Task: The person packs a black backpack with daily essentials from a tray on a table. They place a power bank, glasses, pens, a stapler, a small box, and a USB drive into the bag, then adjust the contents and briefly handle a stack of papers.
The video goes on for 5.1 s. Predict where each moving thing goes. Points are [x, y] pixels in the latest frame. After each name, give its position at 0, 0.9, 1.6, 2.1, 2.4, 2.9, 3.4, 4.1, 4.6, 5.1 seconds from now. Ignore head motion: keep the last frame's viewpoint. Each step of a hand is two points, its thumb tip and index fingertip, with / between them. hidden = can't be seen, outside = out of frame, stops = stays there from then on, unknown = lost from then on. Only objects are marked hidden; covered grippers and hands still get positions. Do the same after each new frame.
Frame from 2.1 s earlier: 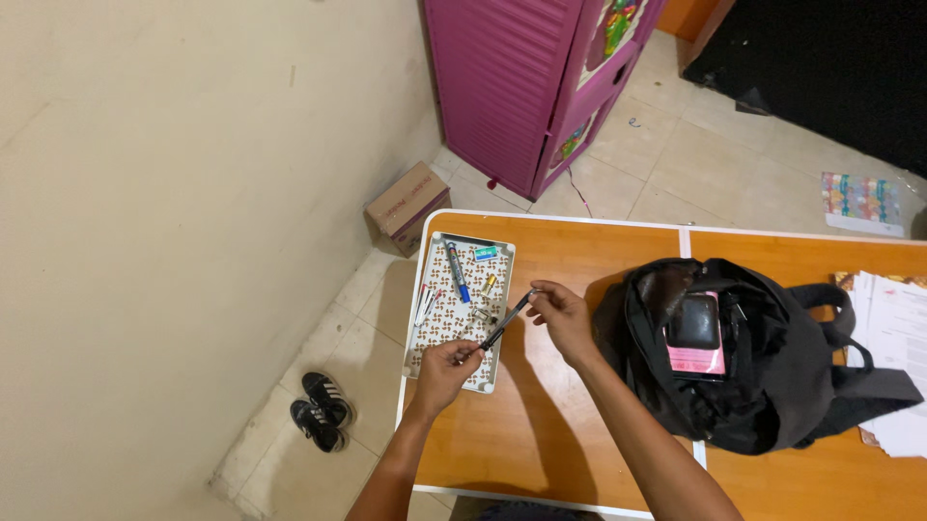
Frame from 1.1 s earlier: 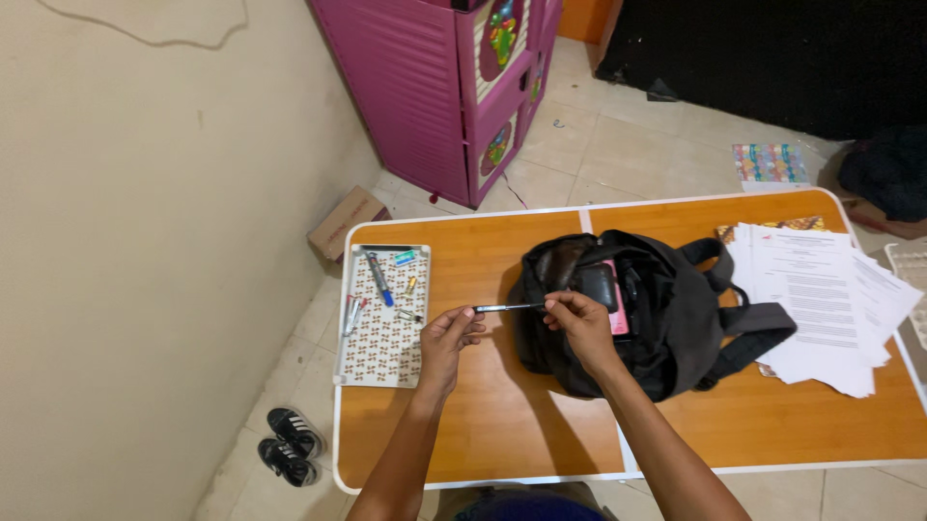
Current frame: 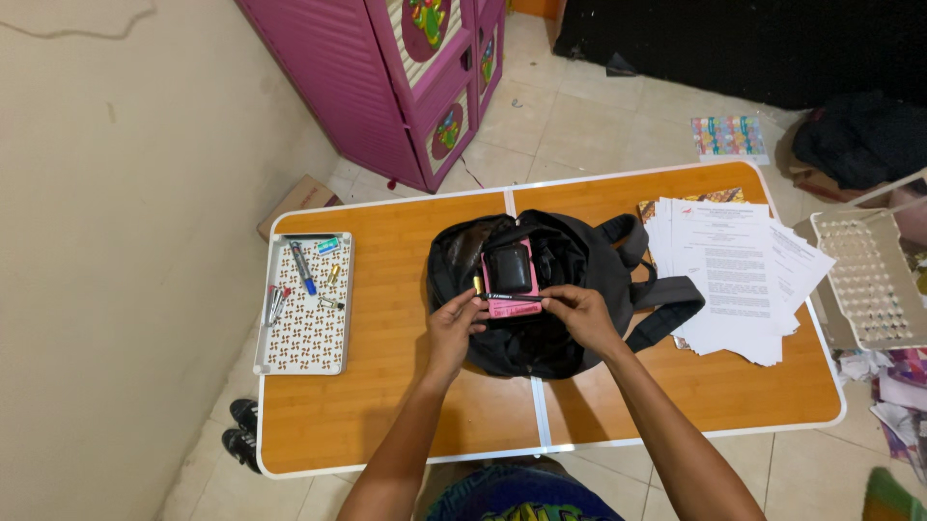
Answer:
black pen: [514, 298] [510, 319] stops
silver marker with blue cap: [303, 269] [303, 269] [303, 269] [303, 269] [303, 269] [303, 269] [303, 269] [303, 268] [302, 276] [318, 298]
left hand: [475, 302]/[476, 292] [497, 369]/[491, 341] [495, 370]/[490, 340] [489, 355]/[488, 341] [455, 348]/[448, 331] [353, 356]/[344, 341] [290, 327]/[283, 319] [302, 282]/[295, 286] [287, 291]/[287, 293] [274, 321]/[274, 311]
right hand: [545, 302]/[541, 296] [532, 318]/[530, 312] [532, 325]/[530, 320] [539, 319]/[538, 313] [513, 315]/[513, 302] [414, 306]/[416, 295] [316, 293]/[318, 279] [295, 270]/[294, 258] [302, 268]/[300, 255] [323, 275]/[327, 262]

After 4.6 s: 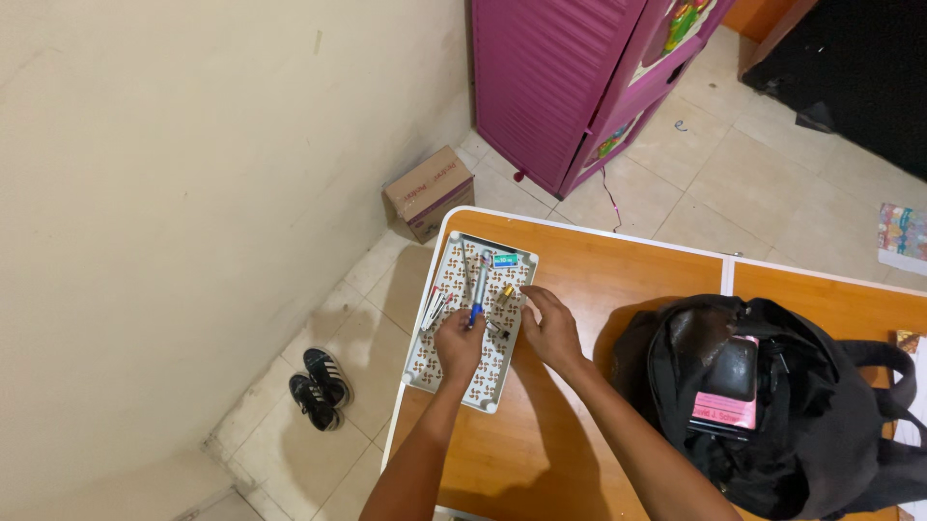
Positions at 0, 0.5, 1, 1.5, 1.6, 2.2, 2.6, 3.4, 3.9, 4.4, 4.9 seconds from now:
silver marker with blue cap: [479, 289] [513, 336] [550, 349] [605, 365] [624, 370] [762, 419] [764, 427] [703, 434] [687, 435] [718, 446] [710, 441]
left hand: [481, 316]/[476, 315] [491, 368]/[490, 353] [503, 360]/[506, 340] [568, 378]/[570, 357] [589, 383]/[591, 363] [746, 429]/[738, 407] [756, 437]/[743, 412] [706, 507]/[712, 483] [709, 507]/[715, 481] [730, 504]/[731, 479] [732, 506]/[706, 460]
right hand: [525, 307]/[522, 289] [554, 327]/[554, 310] [604, 369]/[603, 352] [673, 399]/[671, 379] [694, 407]/[692, 387] [867, 480]/[864, 461] [889, 500]/[878, 479] [771, 467]/[765, 455] [750, 463]/[745, 453] [798, 476]/[797, 462] [814, 477]/[823, 452]

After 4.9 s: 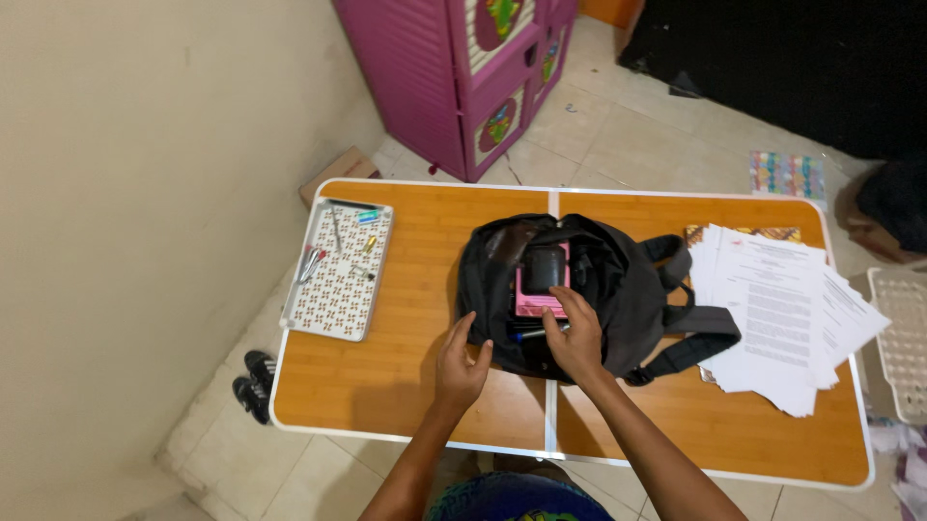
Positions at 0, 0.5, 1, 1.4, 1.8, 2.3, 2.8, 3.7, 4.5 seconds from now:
thin clear pen: [336, 229] [336, 229] [336, 229] [336, 229] [337, 234] [335, 255] [340, 276] [375, 265] [520, 297]
left hand: [489, 342]/[473, 314] [387, 331]/[371, 307] [311, 306]/[298, 289] [324, 263]/[317, 260] [330, 246]/[327, 250] [327, 267]/[326, 271] [316, 288]/[316, 285] [328, 265]/[332, 252] [488, 298]/[492, 287]
right hand: [547, 310]/[552, 290] [436, 290]/[441, 272] [350, 256]/[351, 240] [340, 239]/[336, 225] [344, 237]/[341, 226] [343, 238]/[342, 228] [342, 246]/[338, 231] [375, 263]/[380, 252] [550, 305]/[550, 295]

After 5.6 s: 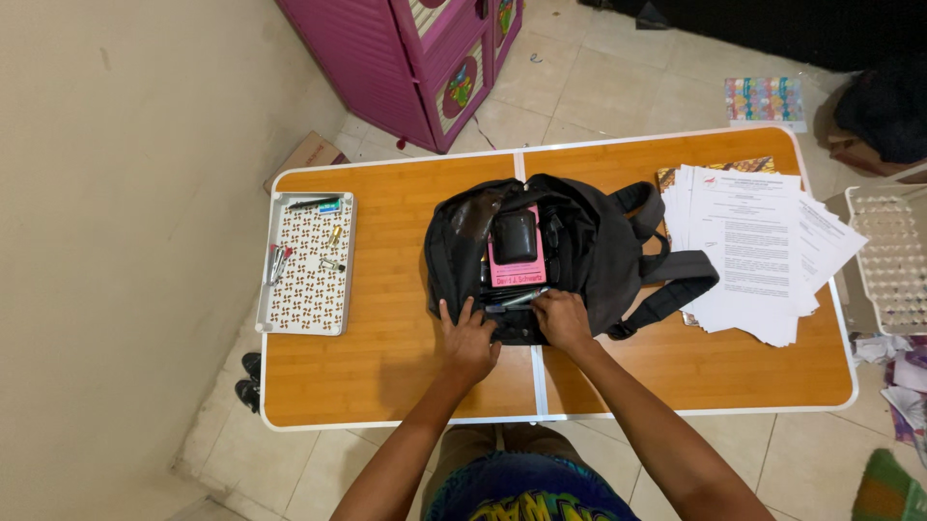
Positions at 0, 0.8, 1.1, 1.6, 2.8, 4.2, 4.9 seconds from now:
small clear bottle with black cap: [333, 265] [333, 265] [333, 265] [333, 265] [325, 269] [327, 269] [389, 269]
left hand: [497, 346]/[492, 328] [495, 340]/[491, 321] [474, 334]/[469, 314] [386, 333]/[379, 315] [303, 283]/[312, 265] [299, 284]/[301, 270] [363, 285]/[367, 267]
right hand: [535, 308]/[534, 305] [539, 311]/[538, 295] [533, 305]/[532, 291] [441, 285]/[440, 270] [316, 266]/[315, 256] [317, 270]/[321, 258] [382, 268]/[385, 259]

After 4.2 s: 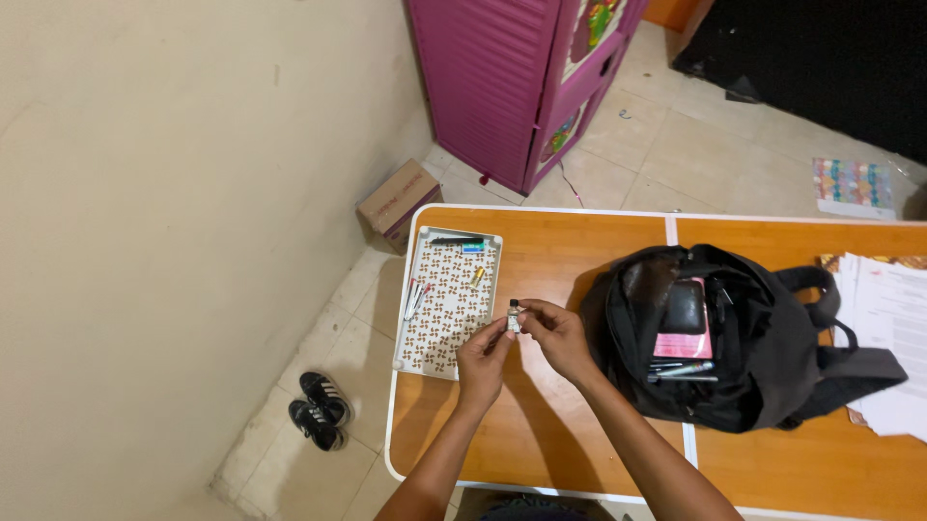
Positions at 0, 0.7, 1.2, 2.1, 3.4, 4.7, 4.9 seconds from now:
small clear bottle with black cap: [514, 316] [603, 331] [695, 350] [693, 356] [640, 365] hidden hidden
left hand: [511, 333]/[509, 318] [604, 350]/[606, 330] [699, 368]/[703, 352] [663, 418]/[658, 373] [654, 407]/[647, 383] [549, 359]/[542, 341] [516, 346]/[505, 328]
right hand: [523, 319]/[520, 305] [615, 332]/[611, 321] [711, 351]/[705, 332] [705, 359]/[702, 344] [648, 363]/[646, 360] [598, 313]/[594, 306] [566, 302]/[563, 293]

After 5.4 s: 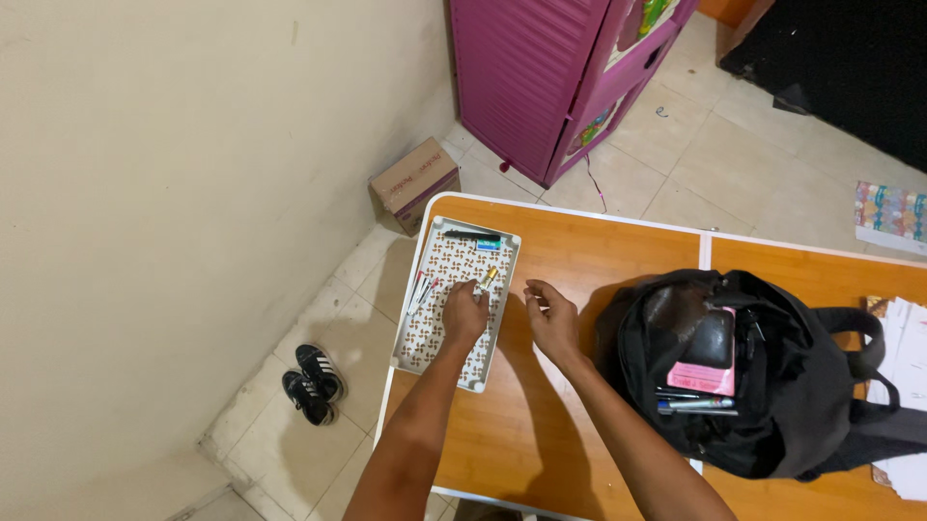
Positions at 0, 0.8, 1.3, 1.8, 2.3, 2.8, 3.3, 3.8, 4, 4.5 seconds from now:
small bottle with gold cap: [488, 278] [501, 290] [529, 306] [599, 341] [695, 386] [732, 396] [688, 400] [691, 405] [693, 405] [704, 414]
left hand: [485, 294]/[474, 281] [500, 299]/[498, 295] [527, 321]/[524, 306] [596, 367]/[594, 340] [687, 411]/[689, 384] [711, 433]/[713, 411] [680, 438]/[660, 415] [677, 438]/[660, 415] [679, 438]/[661, 416] [688, 440]/[684, 413]
right hand: [529, 296]/[529, 282] [518, 288]/[519, 277] [539, 299]/[534, 291] [614, 340]/[607, 322] [704, 386]/[695, 362] [729, 392]/[731, 374] [678, 397]/[682, 387] [677, 400]/[681, 398] [677, 400]/[682, 403] [709, 397]/[707, 399]

